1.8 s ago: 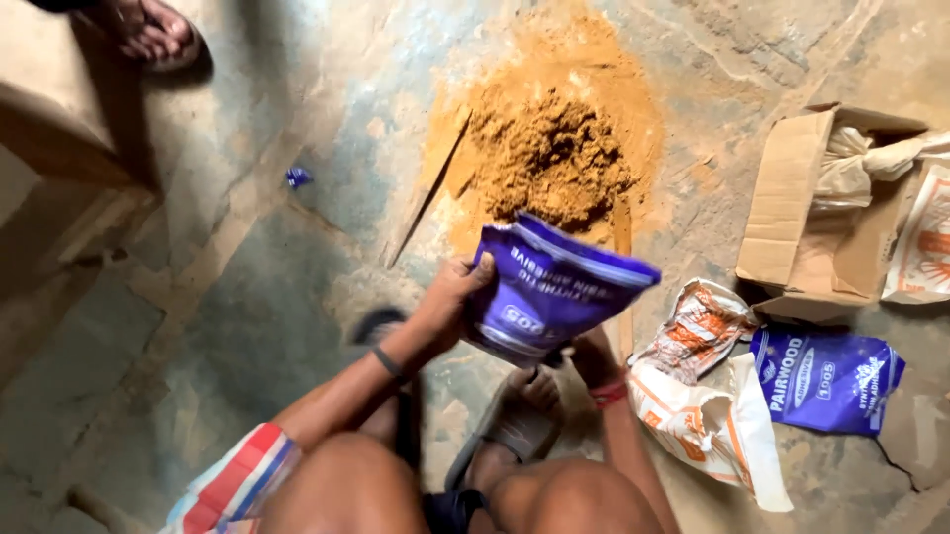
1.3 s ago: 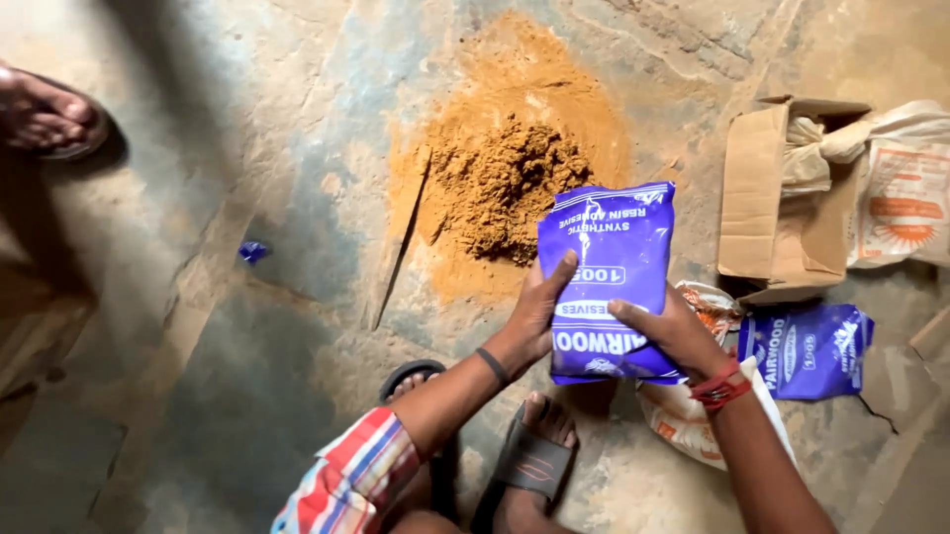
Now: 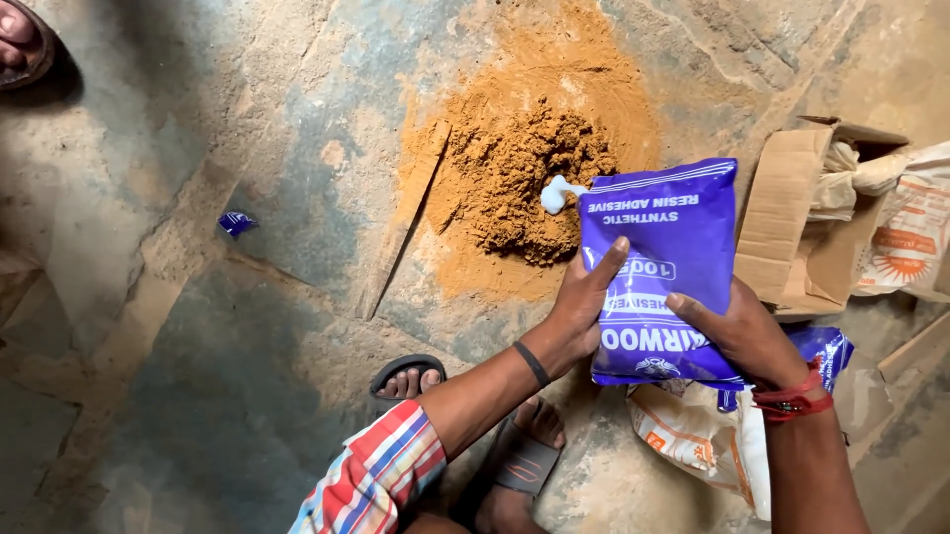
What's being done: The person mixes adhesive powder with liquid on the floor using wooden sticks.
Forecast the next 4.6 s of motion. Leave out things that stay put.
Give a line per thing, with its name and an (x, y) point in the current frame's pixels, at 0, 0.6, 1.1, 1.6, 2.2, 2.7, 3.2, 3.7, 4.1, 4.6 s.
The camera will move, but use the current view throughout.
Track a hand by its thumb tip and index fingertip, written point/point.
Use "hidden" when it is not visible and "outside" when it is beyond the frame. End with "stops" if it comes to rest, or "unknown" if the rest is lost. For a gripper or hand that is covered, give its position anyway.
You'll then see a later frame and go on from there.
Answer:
purple adhesive pouch: (661, 270) (644, 276) (638, 278) (645, 283) (588, 309) (585, 292) (586, 295) (585, 325) (581, 336) (570, 337)
left hand: (623, 245)/(626, 242) (615, 250)/(615, 251) (613, 251)/(613, 245) (593, 255)/(602, 251) (564, 281)/(566, 276) (565, 252)/(567, 254) (576, 270)/(576, 262) (572, 318)/(581, 309) (560, 360)/(574, 353) (552, 361)/(558, 356)
right hand: (670, 297)/(669, 271) (661, 304)/(655, 283) (650, 307)/(642, 291) (639, 321)/(634, 293) (667, 315)/(661, 298) (642, 284)/(646, 281) (614, 272)/(619, 261) (620, 331)/(637, 327) (665, 325)/(672, 315) (629, 323)/(648, 319)

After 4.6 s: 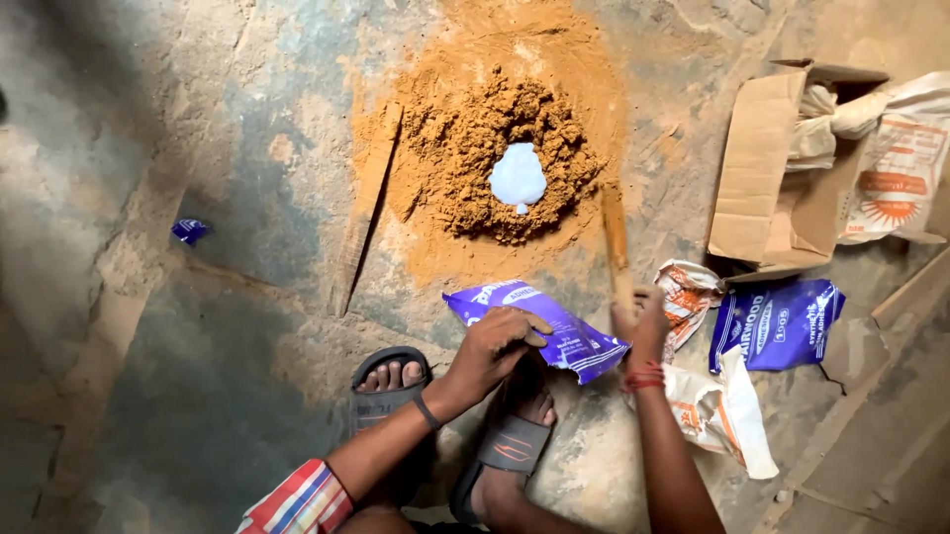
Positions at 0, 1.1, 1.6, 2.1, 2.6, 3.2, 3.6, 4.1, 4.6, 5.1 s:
purple adhesive pouch: (546, 325) (517, 325) (509, 361) (514, 329) (509, 303) (508, 301) (511, 294) (500, 292) (494, 293) (524, 301)
flat wooden stick: (617, 255) (610, 222) stops
flat wooden stick: (367, 209) (367, 209) (374, 183) (434, 116) (610, 333) (612, 290) (601, 278) (595, 293) (583, 300) (648, 245)
left hand: (530, 351)/(534, 346) (486, 348)/(497, 340) (490, 363)/(493, 355) (506, 353)/(509, 347) (541, 321)/(543, 314) (551, 318)/(549, 313) (560, 306)/(545, 296) (571, 303)/(544, 295) (566, 296)/(540, 297) (501, 318)/(503, 314)
right hand: (614, 300)/(634, 294) (463, 213)/(452, 203) (344, 217)/(353, 183) (456, 160)/(467, 110) (628, 385)/(637, 346) (658, 319)/(650, 294) (635, 309)/(631, 288) (620, 320)/(616, 298) (605, 331)/(600, 313) (651, 302)/(644, 267)

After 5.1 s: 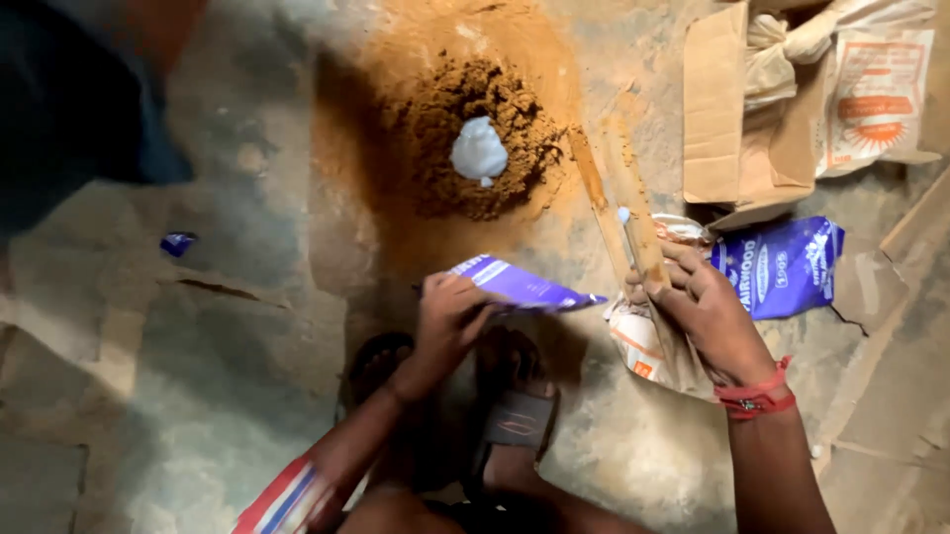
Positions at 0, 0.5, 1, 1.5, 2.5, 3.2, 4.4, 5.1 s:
purple adhesive pouch: (512, 286) (191, 324) (100, 361) outside outside stops
flat wooden stick: (600, 205) (600, 205) (600, 205) (600, 205) (600, 205) (598, 199) (536, 190) (534, 192)
flat wooden stick: (637, 220) (514, 191) (478, 210) (467, 213) (472, 202) (455, 177) (424, 150) (436, 163)
left hand: (498, 307)/(499, 303) (169, 385)/(174, 393) (73, 423)/(85, 424) outside (443, 280)/(440, 244) (428, 262)/(419, 211) (414, 200)/(405, 162) (416, 225)/(409, 183)
right hand: (649, 279)/(642, 245) (518, 215)/(514, 180) (495, 231)/(488, 205) (494, 236)/(485, 209) (475, 225)/(466, 203) (593, 236)/(623, 227) (533, 239)/(542, 213) (544, 226)/(542, 190)

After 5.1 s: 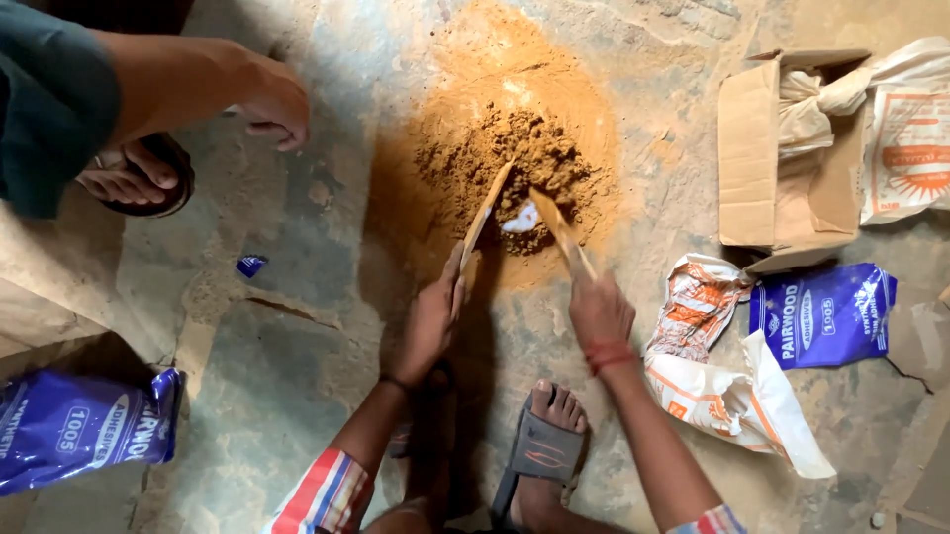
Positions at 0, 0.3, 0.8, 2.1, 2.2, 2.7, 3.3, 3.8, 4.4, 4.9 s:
flat wooden stick: (567, 249) (548, 252) (550, 230) (556, 236) (548, 272) (555, 226) (554, 224) (573, 300) (573, 300) (590, 218)
flat wooden stick: (478, 227) (464, 225) (471, 234) (464, 279) (467, 277) (501, 255) (494, 262) (476, 279) (485, 271) (480, 171)
left hand: (462, 279)/(456, 243) (455, 282)/(452, 250) (461, 290)/(452, 260) (466, 331)/(461, 303) (474, 335)/(467, 307) (501, 322)/(491, 288) (494, 321)/(489, 295) (476, 341)/(461, 305) (471, 340)/(462, 297) (451, 222)/(446, 202)
right hand: (580, 279)/(577, 247) (577, 304)/(571, 285) (583, 272)/(573, 249) (587, 278)/(577, 261) (584, 315)/(577, 306) (579, 262)/(566, 240) (581, 272)/(571, 247) (616, 328)/(578, 301) (590, 338)/(572, 300) (615, 264)/(609, 247)

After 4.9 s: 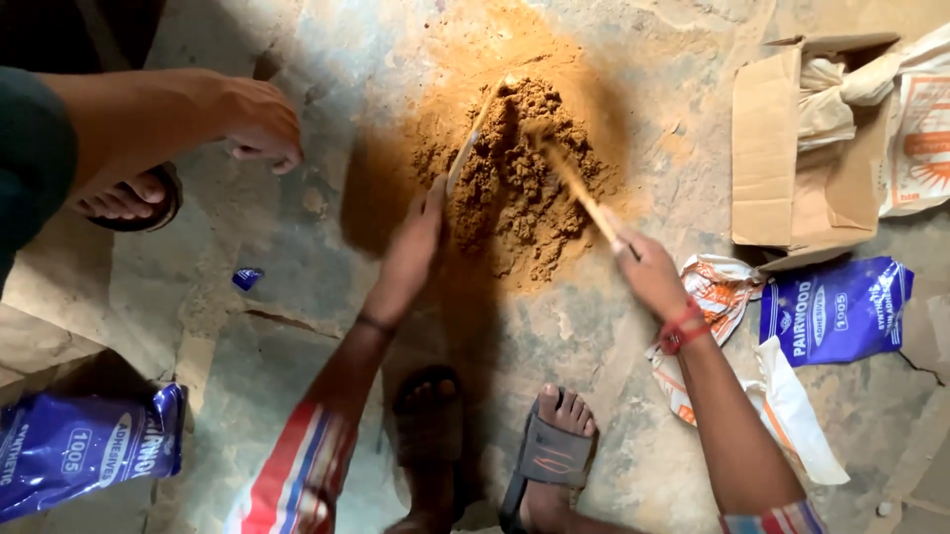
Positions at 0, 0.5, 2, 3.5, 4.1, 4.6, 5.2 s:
flat wooden stick: (585, 197) (587, 275) (532, 214) (523, 216) (525, 304) (530, 295) (532, 281)
flat wooden stick: (466, 151) (477, 240) (475, 236) (470, 239) (485, 255) (504, 284) (494, 298)
left hand: (437, 207)/(432, 186) (443, 306)/(455, 257) (474, 291)/(467, 264) (469, 310)/(467, 285) (511, 318)/(480, 292) (500, 331)/(495, 309) (494, 343)/(497, 339)
right hand: (612, 245)/(606, 227) (595, 302)/(582, 266) (562, 247)/(553, 229) (548, 257)/(539, 224) (540, 303)/(532, 286) (524, 322)/(506, 310) (585, 312)/(564, 279)

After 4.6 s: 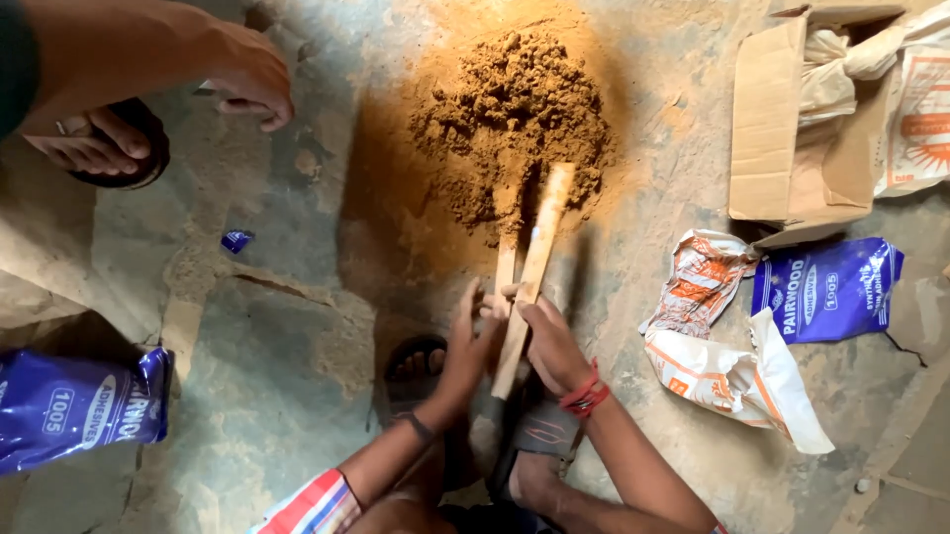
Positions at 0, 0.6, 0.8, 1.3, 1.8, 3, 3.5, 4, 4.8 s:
flat wooden stick: (531, 277) (534, 263) (562, 189) (536, 266) (553, 220) (533, 258) (535, 282) (585, 241) (582, 267)
flat wooden stick: (506, 264) (495, 278) (499, 258) (479, 275) (462, 273) (447, 311) (445, 294) (484, 254) (490, 267)
left hand: (499, 312)/(495, 289) (492, 324)/(495, 320) (488, 327)/(494, 317) (466, 315)/(453, 281) (431, 339)/(438, 316) (427, 346)/(445, 375) (428, 340)/(439, 365) (453, 326)/(465, 323) (472, 318)/(473, 292)
right hand: (524, 304)/(507, 291) (586, 298)/(567, 262) (606, 237)/(590, 198) (582, 312)/(577, 284) (582, 277)/(581, 259) (575, 307)/(556, 276) (572, 312)/(557, 294) (615, 278)/(603, 251) (586, 311)/(580, 306)

